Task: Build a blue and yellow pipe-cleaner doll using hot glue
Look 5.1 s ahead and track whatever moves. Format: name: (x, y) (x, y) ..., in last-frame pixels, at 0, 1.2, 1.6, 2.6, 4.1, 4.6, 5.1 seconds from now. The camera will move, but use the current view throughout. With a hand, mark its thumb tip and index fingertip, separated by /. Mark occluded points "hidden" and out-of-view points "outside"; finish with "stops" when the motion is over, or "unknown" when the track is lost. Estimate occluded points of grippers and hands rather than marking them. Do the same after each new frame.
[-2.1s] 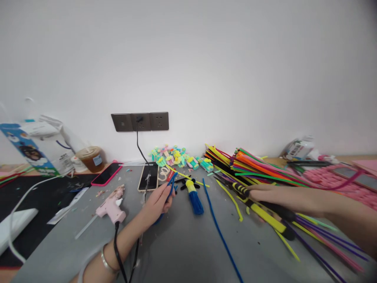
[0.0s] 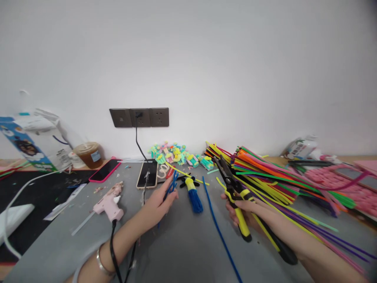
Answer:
yellow and black cutting pliers: (242, 202) (233, 201) stops
blue pipe cleaner: (169, 191) (176, 216) (166, 229) stops
blue pipe cleaner: (219, 230) (231, 238) (179, 195) (173, 173) (169, 198) (170, 200) (169, 203)
left hand: (176, 192)/(178, 179) (178, 200)/(181, 199) (179, 195)/(180, 199) (171, 181)/(174, 188) (172, 185)/(176, 177) unknown
right hand: (231, 199)/(223, 199) (215, 204)/(216, 210) (177, 173)/(179, 167) (180, 177)/(178, 173) (168, 193)/(168, 190) (173, 183)/(169, 185) (168, 190)/(167, 196)

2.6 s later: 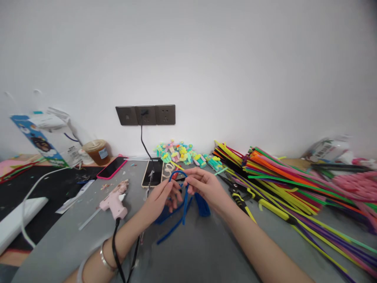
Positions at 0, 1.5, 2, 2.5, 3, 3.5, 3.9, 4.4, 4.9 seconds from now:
blue pipe cleaner: (178, 173) (174, 200) (174, 202) (174, 205) (179, 192) (194, 176) (193, 184) (190, 188) (192, 194)
left hand: (176, 182)/(179, 189) (177, 186)/(181, 177) unknown
right hand: (186, 178)/(184, 173) (173, 195)/(172, 191) (178, 185)/(174, 186) (173, 191)/(172, 197) (180, 182)/(181, 183) (190, 176)/(193, 178) (184, 177)/(183, 177) (179, 182)/(181, 181) (182, 179)/(188, 184)

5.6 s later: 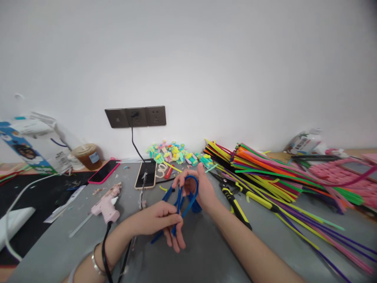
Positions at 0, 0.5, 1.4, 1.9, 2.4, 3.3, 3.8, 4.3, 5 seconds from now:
yellow and black cutting pliers: (232, 200) (232, 200) (233, 197) (251, 203) (235, 205) (211, 225) (218, 216) (232, 212) (243, 208)
blue pipe cleaner: (190, 197) (188, 213) (173, 178) (172, 177) (171, 176) (180, 183) (186, 187) (174, 175) (169, 171)
left hand: (187, 216)/(178, 235) (189, 228)/(177, 242) (176, 191)/(173, 201) (176, 191)/(173, 201) (175, 191)/(172, 200) (177, 200)/(171, 213) (177, 202)/(172, 215) (167, 188)/(162, 202) (162, 184)/(160, 197)
right hand: (199, 161)/(181, 186) (200, 165)/(197, 188) (234, 202)/(236, 197) (260, 208)/(271, 227) (231, 210)/(234, 214) (205, 222)/(204, 233) (210, 209)/(215, 227) unknown

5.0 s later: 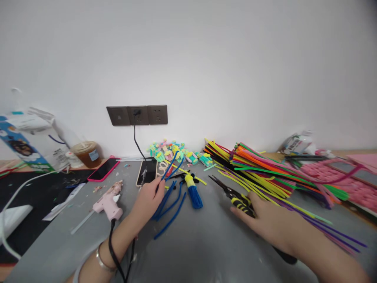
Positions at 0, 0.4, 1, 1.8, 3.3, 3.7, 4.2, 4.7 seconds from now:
yellow and black cutting pliers: (242, 204) (235, 189) (234, 186) stops
blue pipe cleaner: (170, 215) (170, 215) (170, 215) (170, 215) (174, 179) (178, 188) stops
blue pipe cleaner: (171, 168) (167, 165) (184, 175) (179, 200) (177, 172) (182, 185) (179, 186) (179, 186)
small black pipe-cleaner piece: hidden hidden hidden hidden hidden (188, 170) (191, 169) (173, 177)
left hand: (164, 181)/(162, 194) (164, 179)/(163, 191) (174, 191)/(172, 202) (176, 196)/(171, 197) (159, 193)/(161, 193) (167, 198)/(172, 198) (168, 195)/(171, 197) (167, 184)/(168, 185)
right hand: (232, 205)/(245, 206) (231, 192)/(247, 189) (186, 182)/(183, 176) (185, 186)/(183, 188) (190, 188)/(200, 189) (198, 168)/(195, 167) (192, 168)/(192, 169) (182, 177)/(180, 180)

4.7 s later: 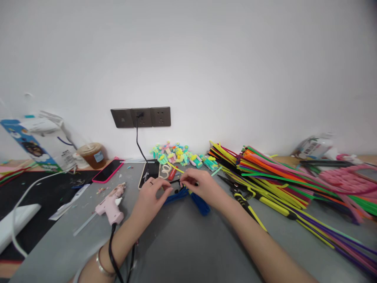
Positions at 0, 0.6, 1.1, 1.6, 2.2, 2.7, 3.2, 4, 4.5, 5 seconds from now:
yellow and black cutting pliers: (243, 202) (243, 202) (243, 202) (243, 202) (267, 215) (243, 231) (245, 232) (208, 234) (208, 239) (209, 243)
small black pipe-cleaner piece: (175, 182) (174, 189) (172, 189) (176, 190) (177, 192) (177, 193) (175, 190) (176, 199) (176, 201) (179, 204)
left hand: (170, 188)/(171, 189) (171, 192)/(172, 193) (171, 191)/(171, 194) (174, 190)/(173, 195) (175, 192)/(174, 197) (176, 193)/(174, 198) (174, 191)/(173, 196) (181, 202)/(175, 202) (181, 205)/(173, 208) (182, 207)/(175, 211)
right hand: (185, 181)/(182, 184) (177, 189)/(174, 191) (176, 188)/(172, 191) (219, 181)/(223, 184) (282, 239)/(278, 230) (257, 249)/(266, 242) (269, 259)/(259, 227) (220, 255)/(214, 231) (217, 259)/(210, 236) (217, 265)/(210, 244)

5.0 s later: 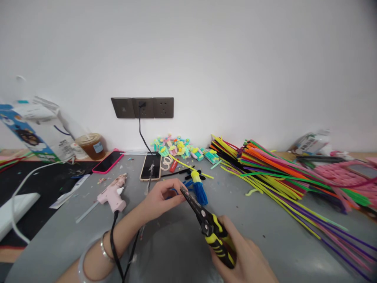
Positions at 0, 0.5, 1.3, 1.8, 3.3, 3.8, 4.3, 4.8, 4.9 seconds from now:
yellow and black cutting pliers: (213, 229) (218, 232) (242, 191) (246, 187) stops
small black pipe-cleaner piece: (183, 193) (188, 198) (183, 187) (186, 194) (185, 154) (190, 149) (187, 152) (184, 161) (183, 164)
left hand: (187, 196)/(178, 200) (192, 201)/(184, 205) (183, 185)/(181, 191) (186, 193)/(183, 196) (165, 167)/(163, 178) (166, 168)/(162, 179) (178, 176)/(171, 181) stops
right hand: (217, 249)/(211, 230) (226, 253)/(217, 222) (237, 192)/(240, 182) (188, 195)/(187, 200) (185, 154)/(185, 156) (189, 151)/(189, 148) (186, 153)/(187, 152) (184, 158)/(184, 158) (183, 160)/(184, 160)

